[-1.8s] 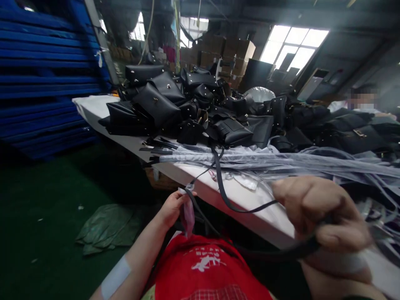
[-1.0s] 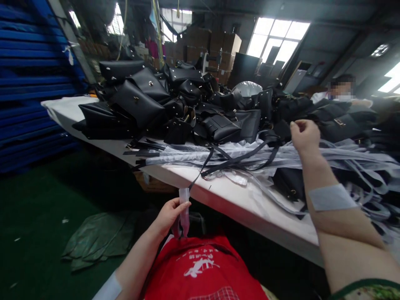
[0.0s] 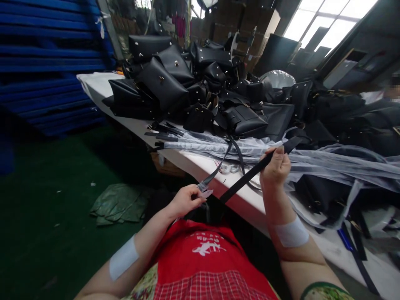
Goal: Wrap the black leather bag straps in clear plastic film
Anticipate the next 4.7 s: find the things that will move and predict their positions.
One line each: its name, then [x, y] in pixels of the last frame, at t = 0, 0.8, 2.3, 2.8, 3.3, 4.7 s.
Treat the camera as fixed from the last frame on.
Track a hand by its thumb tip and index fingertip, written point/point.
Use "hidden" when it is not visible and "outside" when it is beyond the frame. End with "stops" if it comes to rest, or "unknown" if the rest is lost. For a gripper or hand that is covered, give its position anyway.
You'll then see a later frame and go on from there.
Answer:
black leather straps: [256, 168] [240, 166] [226, 164] [219, 166] [224, 171] [229, 177]
clear plastic film sleeves: [204, 193] [196, 201] [198, 198] [196, 205] [204, 203] [207, 204]
left hand: [205, 199]/[202, 203] [206, 204]/[201, 205] [205, 189]/[201, 199] [205, 191]/[200, 203] [205, 197]/[209, 205] [211, 192]/[215, 200]
right hand: [283, 147]/[268, 153] [267, 148]/[254, 152] [217, 170]/[210, 171] [217, 163]/[211, 164] [222, 170]/[214, 168] [236, 158]/[229, 159]

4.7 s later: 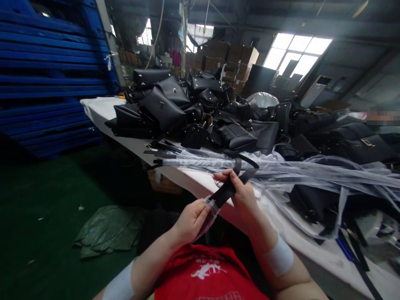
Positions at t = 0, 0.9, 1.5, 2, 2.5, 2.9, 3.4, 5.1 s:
black leather straps: [226, 190] [226, 183] [229, 181] [239, 154] [265, 125] [279, 112] [273, 122] [274, 131]
clear plastic film sleeves: [208, 218] [213, 216] [214, 220] [222, 194] [237, 190] [248, 180] [238, 187] hidden
left hand: [211, 206]/[215, 215] [217, 203]/[219, 214] [222, 195]/[223, 207] [239, 158]/[236, 173] [254, 144]/[248, 160] [269, 124]/[259, 145] [265, 136]/[258, 152] unknown
right hand: [231, 172]/[225, 174] [220, 183]/[215, 180] [222, 180]/[216, 177] [245, 131]/[233, 130] [275, 86]/[271, 84] [294, 70]/[277, 81] [280, 111]/[273, 104] [276, 121]/[276, 127]

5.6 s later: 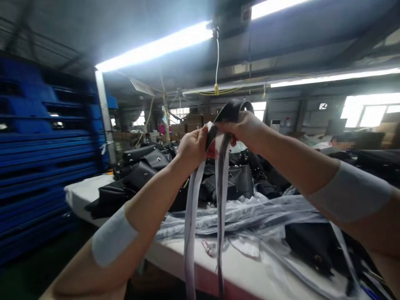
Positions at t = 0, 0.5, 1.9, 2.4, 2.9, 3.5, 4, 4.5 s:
black leather straps: [214, 133] [217, 153] hidden hidden [196, 171] [217, 171] [216, 177] [215, 185]
clear plastic film sleeves: [194, 204] [213, 215] hidden hidden [188, 232] [208, 227] [212, 223] [212, 229]
left hand: [210, 123]/[215, 141] [232, 158]/[230, 171] unknown
right hand: [215, 122]/[221, 125] [217, 123]/[214, 132] unknown

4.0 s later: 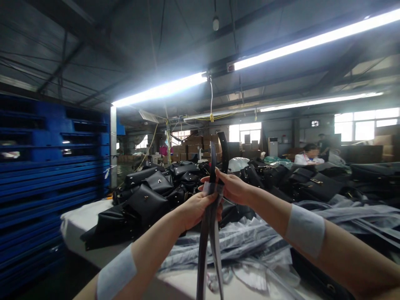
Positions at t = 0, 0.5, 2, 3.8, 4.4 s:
black leather straps: [211, 196] [210, 203] [208, 232] [224, 209] [205, 244]
clear plastic film sleeves: [208, 242] [208, 247] [207, 265] [224, 209] [205, 244]
left hand: [220, 192]/[220, 203] [221, 195]/[220, 204] [223, 199]/[220, 212] [202, 206]/[202, 211] [204, 224]/[207, 241]
right hand: [215, 169]/[202, 180] [218, 167]/[204, 178] [217, 186]/[211, 199] [327, 174]/[344, 177] [222, 266]/[212, 241]

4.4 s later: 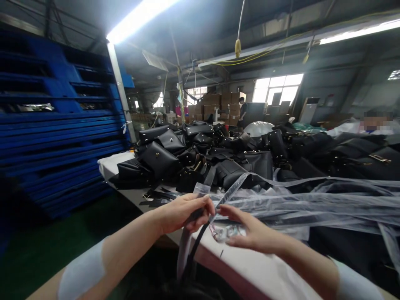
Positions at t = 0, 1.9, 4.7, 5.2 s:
black leather straps: [209, 218] [252, 194] hidden hidden
clear plastic film sleeves: [209, 218] [252, 194] hidden hidden
clear plastic film sleeves: hidden [203, 298] [203, 298] [180, 291]
left hand: [210, 196]/[212, 214] [184, 192]/[169, 192] unknown
right hand: [228, 241]/[219, 210] [333, 170]/[335, 168] unknown

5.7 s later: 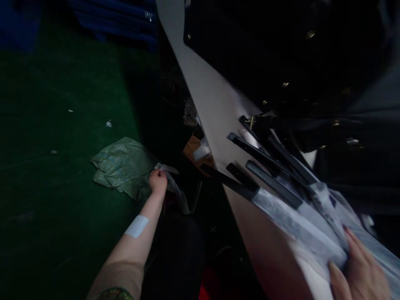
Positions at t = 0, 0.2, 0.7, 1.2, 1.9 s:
clear plastic film sleeves: [175, 185] [161, 171] [242, 241] outside outside
left hand: [164, 170]/[164, 171] [139, 164]/[148, 162] unknown

